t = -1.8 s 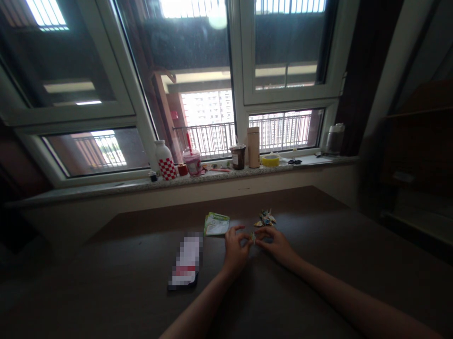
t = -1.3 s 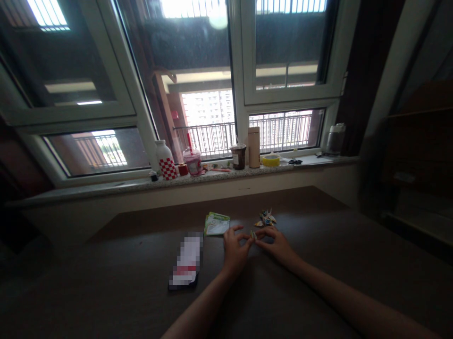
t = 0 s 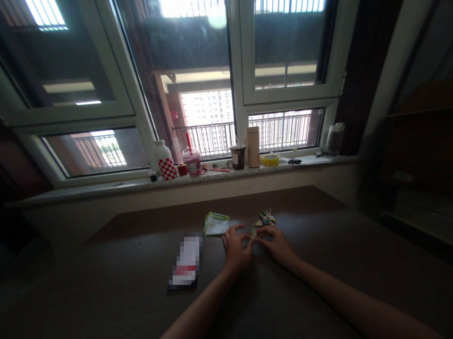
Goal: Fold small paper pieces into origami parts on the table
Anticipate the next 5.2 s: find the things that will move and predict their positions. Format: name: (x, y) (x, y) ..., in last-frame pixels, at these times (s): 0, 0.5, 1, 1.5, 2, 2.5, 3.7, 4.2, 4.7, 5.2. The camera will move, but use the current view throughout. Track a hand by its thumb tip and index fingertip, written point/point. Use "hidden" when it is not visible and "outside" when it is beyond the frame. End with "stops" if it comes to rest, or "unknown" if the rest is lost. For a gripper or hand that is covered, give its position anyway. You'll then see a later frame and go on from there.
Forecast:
small green and white folded origami paper: (253, 234) (251, 239) (251, 243) (250, 245) (250, 245) (253, 235) (253, 240) stops
right hand: (255, 237)/(255, 235) (253, 242)/(254, 240) (253, 244)/(255, 243) (253, 245)/(254, 245) (253, 246)/(255, 245) (256, 238)/(257, 238) (256, 240)/(256, 237) stops

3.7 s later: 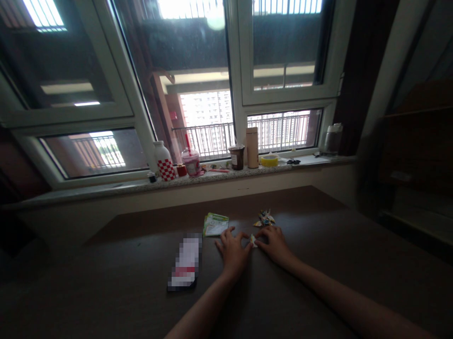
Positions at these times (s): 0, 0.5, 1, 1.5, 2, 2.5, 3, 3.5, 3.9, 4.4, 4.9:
left hand: (250, 243)/(248, 238) (250, 243)/(251, 239) (250, 244)/(249, 238) (251, 245)/(251, 241) (251, 245)/(252, 244) (250, 246)/(253, 246) (253, 245)/(249, 241) (251, 244)/(250, 244) (252, 241)/(252, 242) stops

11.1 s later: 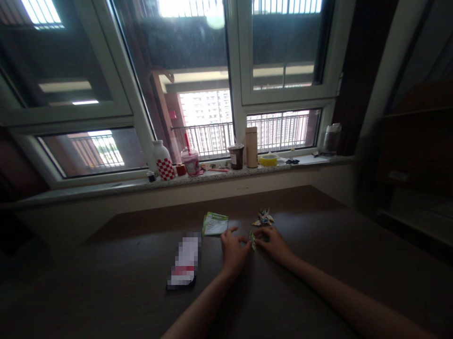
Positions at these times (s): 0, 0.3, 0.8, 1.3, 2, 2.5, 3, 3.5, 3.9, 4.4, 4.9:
right hand: (255, 240)/(254, 235) (254, 241)/(252, 234) (254, 242)/(253, 235) (254, 242)/(252, 237) (256, 242)/(252, 234) (258, 242)/(254, 244) (258, 243)/(253, 247) (256, 243)/(255, 238) (254, 238)/(254, 241) (254, 234)/(253, 235) (254, 235)/(253, 237)

